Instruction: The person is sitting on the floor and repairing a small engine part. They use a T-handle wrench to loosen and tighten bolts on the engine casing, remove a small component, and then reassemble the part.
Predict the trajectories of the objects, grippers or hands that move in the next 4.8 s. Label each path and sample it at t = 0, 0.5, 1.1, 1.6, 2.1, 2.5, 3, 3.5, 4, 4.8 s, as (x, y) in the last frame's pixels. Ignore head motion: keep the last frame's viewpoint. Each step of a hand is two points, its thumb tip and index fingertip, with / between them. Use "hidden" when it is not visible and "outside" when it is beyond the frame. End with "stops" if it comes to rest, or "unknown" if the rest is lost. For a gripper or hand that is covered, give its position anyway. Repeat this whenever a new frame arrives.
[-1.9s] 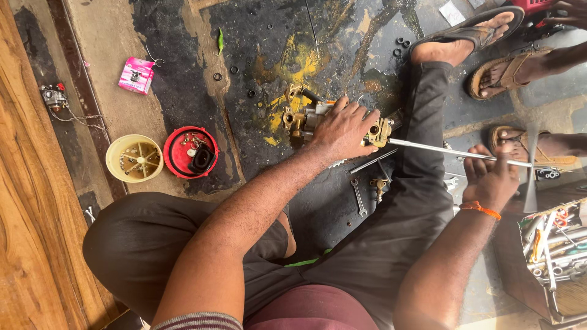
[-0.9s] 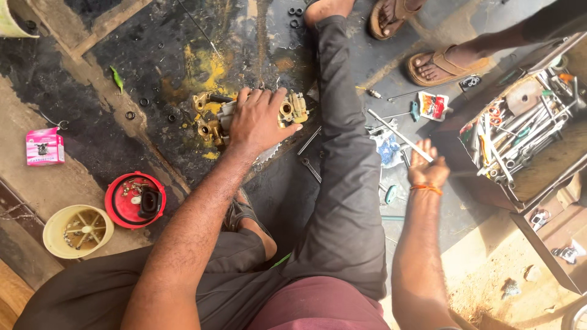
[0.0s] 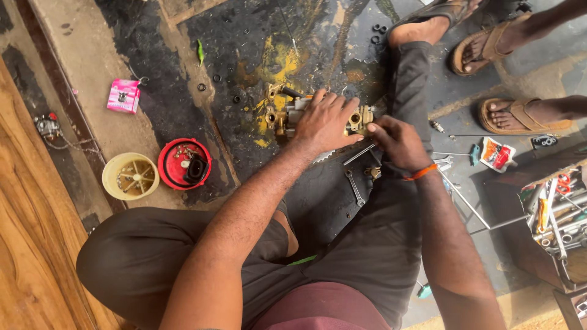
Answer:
long steel bolt: hidden (378, 126) (392, 113) hidden hidden hidden hidden hidden hidden hidden
left hand: (359, 139)/(353, 97) (361, 140)/(354, 98) (360, 137)/(369, 98) (364, 141)/(364, 92) (364, 128)/(355, 114) stops
right hand: (370, 125)/(374, 131) (389, 123)/(387, 135) (413, 114)/(407, 116) (375, 104)/(380, 106) (369, 112)/(373, 110) (367, 112)/(367, 106) (365, 112)/(372, 113) (368, 109)/(372, 114) (365, 109)/(369, 110) (373, 112)/(372, 111)

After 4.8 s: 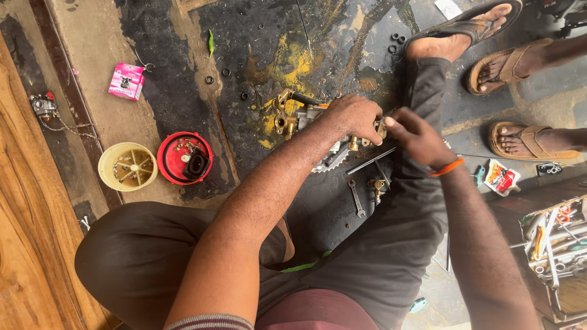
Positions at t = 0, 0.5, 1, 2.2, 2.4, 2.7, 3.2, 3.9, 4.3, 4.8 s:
black hose with brass ends: (304, 98) (305, 97) (303, 98) (304, 102) (314, 101) (348, 99) (214, 65) (169, 99) (131, 118) (131, 118)
long steel bolt: (382, 123) (390, 126) (385, 125) (431, 128) (430, 131) (429, 135) (426, 130) (418, 134) (370, 130) (276, 153)
left hand: (376, 146)/(372, 124) (376, 146)/(374, 122) (376, 146)/(374, 120) (376, 139)/(369, 115) (381, 115)/(369, 93) (347, 92)/(339, 82) (211, 40)/(214, 30) (136, 110)/(142, 113) (183, 103)/(192, 99) (242, 157)/(264, 143)
right hand: (389, 127)/(389, 126) (394, 129)/(396, 120) (395, 128)/(396, 127) (443, 139)/(434, 150) (444, 141)/(435, 152) (441, 143)/(433, 153) (440, 142)/(434, 152) (430, 145)/(427, 153) (386, 150)/(387, 152) (289, 168)/(299, 162)

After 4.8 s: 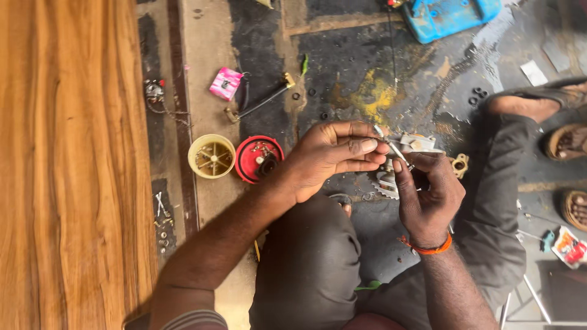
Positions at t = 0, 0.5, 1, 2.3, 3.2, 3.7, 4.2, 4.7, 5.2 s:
long steel bolt: (391, 145) (358, 133) (346, 126) (348, 152) (316, 161) (319, 157) (318, 157) hidden hidden
left hand: (368, 140)/(382, 135) (341, 126)/(350, 125) (330, 120)/(338, 118) (327, 160)/(335, 136) (319, 154)/(313, 151) (317, 159)/(317, 151) (315, 151)/(309, 151) (270, 179)/(270, 173) (273, 185)/(276, 189)
right hand: (396, 161)/(407, 158) (361, 154)/(373, 153) (346, 146)/(357, 149) (367, 161)/(367, 172) (341, 164)/(346, 163) (344, 165)/(348, 164) (337, 165)/(344, 164) (324, 180)/(329, 181) (324, 177)/(330, 176)

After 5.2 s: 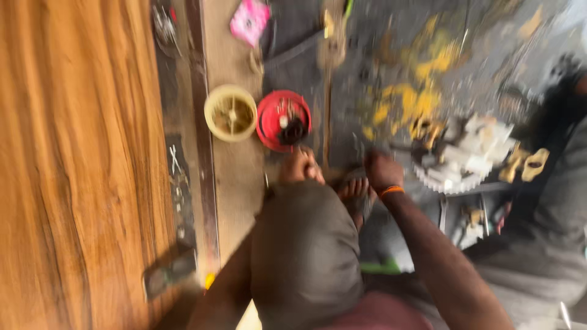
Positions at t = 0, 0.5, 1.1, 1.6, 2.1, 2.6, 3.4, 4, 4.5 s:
aluminium pump casing: (472, 151) (472, 151) (472, 151) (472, 151) (472, 151) (472, 151) (470, 152) (464, 153) (454, 151)
brass flanged valve fitting: (526, 164) (526, 164) (526, 164) (526, 164) (526, 164) outside (571, 177) (488, 202) (448, 214)
left hand: (308, 154)/(311, 159) (324, 132)/(334, 131) (294, 138)/(298, 132) (166, 131)/(154, 125) (224, 108)/(222, 110) (504, 184)/(556, 119) (502, 191)/(527, 125) (537, 166)/(530, 127) (529, 175)/(501, 137)
right hand: (364, 154)/(371, 154) (352, 156)/(354, 160) (375, 149)/(388, 129) (399, 197)/(414, 176) (495, 240)/(528, 222) (571, 175)/(557, 168) (544, 179)/(548, 172) (439, 218)/(445, 209) (443, 222)/(458, 203)

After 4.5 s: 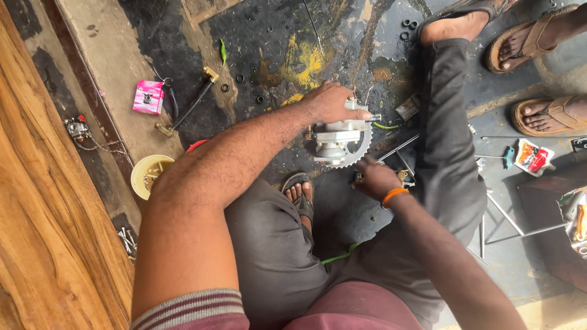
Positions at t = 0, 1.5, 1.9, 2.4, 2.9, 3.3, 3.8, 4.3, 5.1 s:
aluminium pump casing: (339, 126) (323, 36) (327, 59) (356, 102) (343, 105) (341, 95) (351, 93) (355, 90) (376, 108)
brass flanged valve fitting: (358, 178) (377, 170) stops
brass flanged valve fitting: hidden (334, 182) (338, 178) (351, 172) stops
dark-shafted T-handle socket wrench: hidden hidden hidden hidden (470, 216) (470, 216) (448, 204) (469, 217) (527, 193)
left hand: (369, 121)/(348, 102) (280, 22)/(292, 45) (302, 39)/(301, 68) (376, 111)/(352, 65) (387, 125)/(385, 75) (400, 116)/(390, 69) (392, 107)/(369, 69) (389, 111)/(373, 72) (390, 129)/(372, 87)
right hand: (355, 186)/(360, 165) (327, 189)/(336, 185) (332, 187)/(337, 173) (421, 192)/(445, 176) (445, 233)/(452, 215) (492, 217)/(489, 219) (443, 205)/(445, 204) (476, 237)/(480, 236) outside

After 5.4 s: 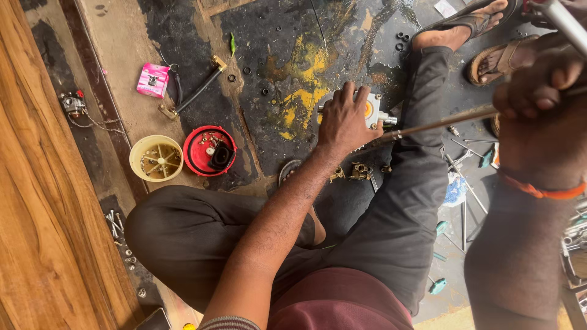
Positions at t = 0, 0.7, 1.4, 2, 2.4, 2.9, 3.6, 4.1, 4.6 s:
aluminium pump casing: (369, 112) (366, 107) (368, 105) (370, 107) (373, 109) (373, 119) (376, 118) (373, 120) (360, 135)
dark-shafted T-handle socket wrench: (463, 117) (422, 97) (429, 85) (432, 79) (437, 112) (453, 88) (440, 78) (461, 78) (426, 109)
left hand: (381, 126)/(363, 87) (383, 127)/(365, 86) (386, 122)/(363, 85) (389, 119)/(366, 85) (382, 138)/(382, 96) (380, 136)/(379, 97) (381, 135)/(380, 97) (377, 144)/(384, 107) (359, 158)/(377, 122)
right hand: (585, 72)/(544, 86) (541, 33)/(496, 67) outside/(501, 35) outside/(517, 11) (459, 75)/(426, 37) outside/(566, 8) (562, 9)/(533, 46) (494, 38)/(472, 28) (537, 20)/(488, 36)

